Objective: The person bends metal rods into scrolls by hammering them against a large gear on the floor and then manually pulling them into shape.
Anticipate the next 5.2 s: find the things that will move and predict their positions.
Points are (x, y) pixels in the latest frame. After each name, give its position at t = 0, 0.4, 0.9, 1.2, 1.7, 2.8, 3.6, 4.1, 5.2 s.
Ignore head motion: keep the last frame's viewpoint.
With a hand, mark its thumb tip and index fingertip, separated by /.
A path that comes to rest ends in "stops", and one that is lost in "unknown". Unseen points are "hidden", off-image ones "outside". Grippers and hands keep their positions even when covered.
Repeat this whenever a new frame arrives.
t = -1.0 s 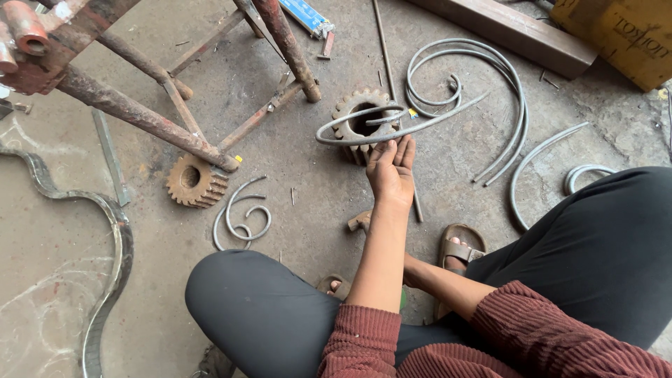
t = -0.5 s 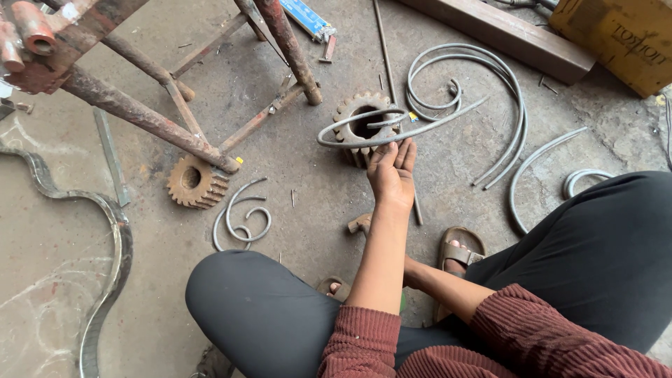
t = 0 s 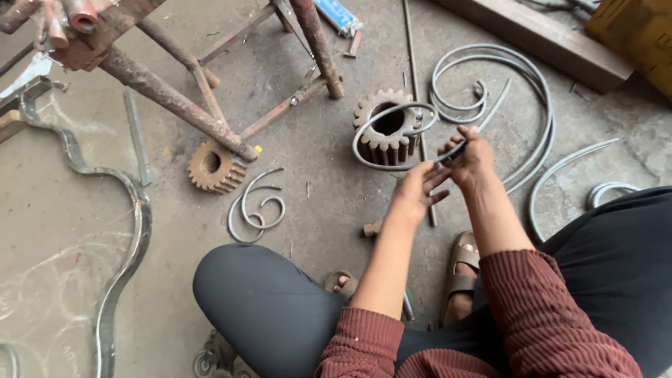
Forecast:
curled metal scroll rod: (420, 136) (419, 165) (390, 140) (343, 160) (338, 155) (346, 149) (349, 152) (360, 151) (591, 84)
metal-handled hammer: (388, 267) (388, 267) (388, 267) (388, 267) (395, 249) (430, 182) (409, 114) (416, 230) (436, 274)
left hand: (426, 163)/(435, 166) (338, 153)/(355, 161) (341, 160)/(353, 182) (330, 193)/(347, 196) (333, 171)/(349, 171) (327, 179)/(349, 183) (332, 175)/(349, 178) (339, 173)/(354, 185) (335, 154)/(345, 100)
right hand: (476, 126)/(459, 127) (475, 123)/(454, 129) (529, 94)/(516, 89) (445, 162)/(443, 162) (394, 251)/(400, 221) (427, 177)/(426, 202) (413, 124)/(422, 141) (410, 247)/(420, 254) outside/(650, 195)

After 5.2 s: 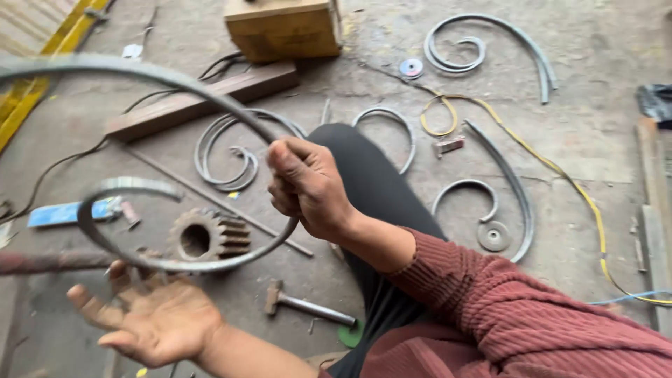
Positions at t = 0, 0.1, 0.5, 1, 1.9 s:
curled metal scroll rod: (178, 168) (214, 129) (418, 73) (574, 122) (594, 135)
left hand: (111, 339)/(92, 289) (110, 328)/(87, 289) (113, 310)/(123, 297) (161, 280)/(170, 274) (206, 245)/(214, 243)
right hand: (286, 144)/(287, 174) (325, 126)/(313, 157) (436, 78)/(432, 96) (609, 125)/(597, 130) (514, 132)/(511, 128)

